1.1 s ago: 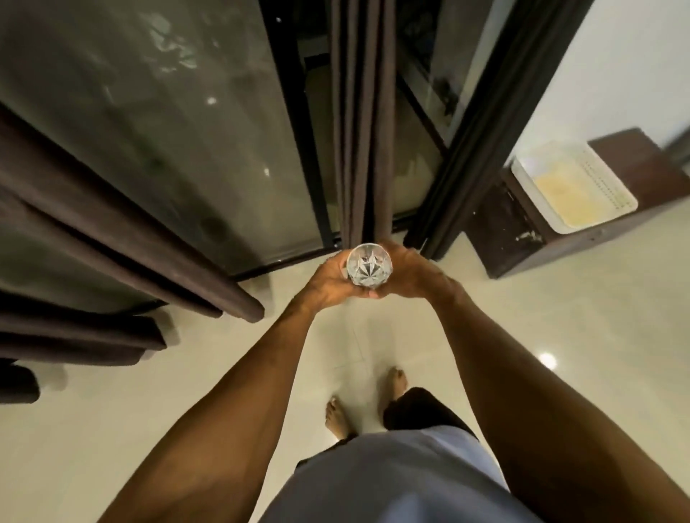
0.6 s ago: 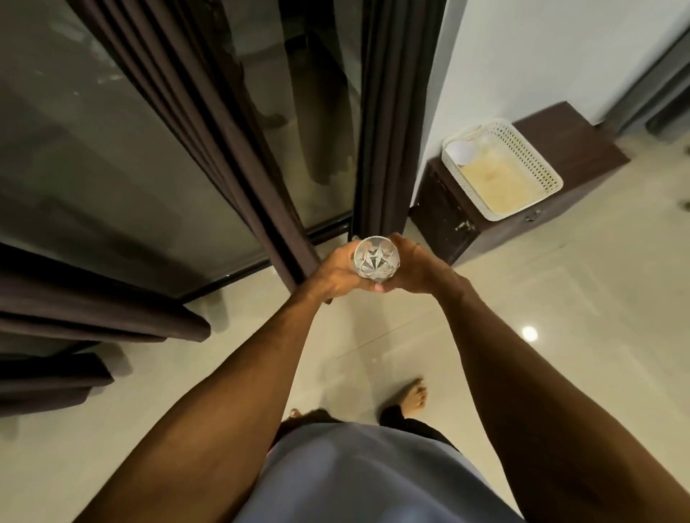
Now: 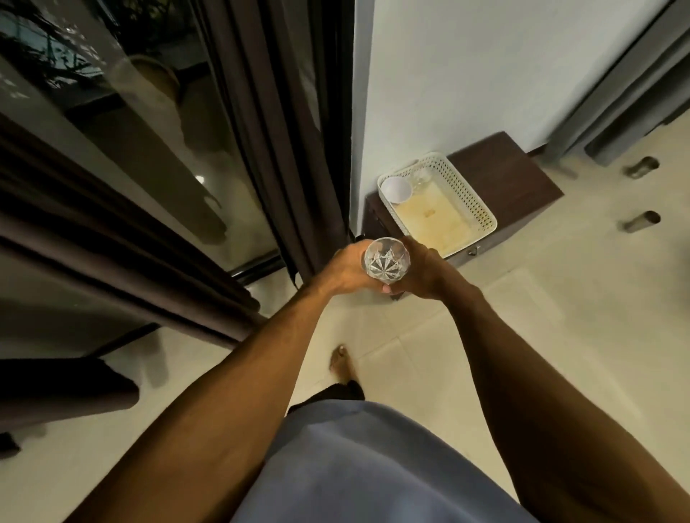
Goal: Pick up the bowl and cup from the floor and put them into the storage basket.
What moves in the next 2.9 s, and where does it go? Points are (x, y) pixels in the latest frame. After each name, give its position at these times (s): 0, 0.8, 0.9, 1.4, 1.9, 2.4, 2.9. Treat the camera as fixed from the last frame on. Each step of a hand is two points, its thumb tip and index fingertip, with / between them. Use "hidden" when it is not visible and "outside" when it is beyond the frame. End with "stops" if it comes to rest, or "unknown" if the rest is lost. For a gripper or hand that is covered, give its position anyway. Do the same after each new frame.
clear cut-glass cup: (386, 260) (456, 173) (458, 170) (454, 172) (432, 203) (416, 207) (413, 206)
left hand: (389, 291)/(387, 248) (475, 192)/(448, 168) (477, 186)/(451, 165) (470, 182)/(442, 169) (440, 208)/(415, 199) (422, 216)/(406, 204) (420, 212)/(400, 203)
right hand: (385, 291)/(395, 246) (465, 197)/(456, 162) (468, 194)/(456, 160) (463, 192)/(453, 164) (440, 214)/(430, 195) (422, 219)/(415, 201) (418, 219)/(414, 201)

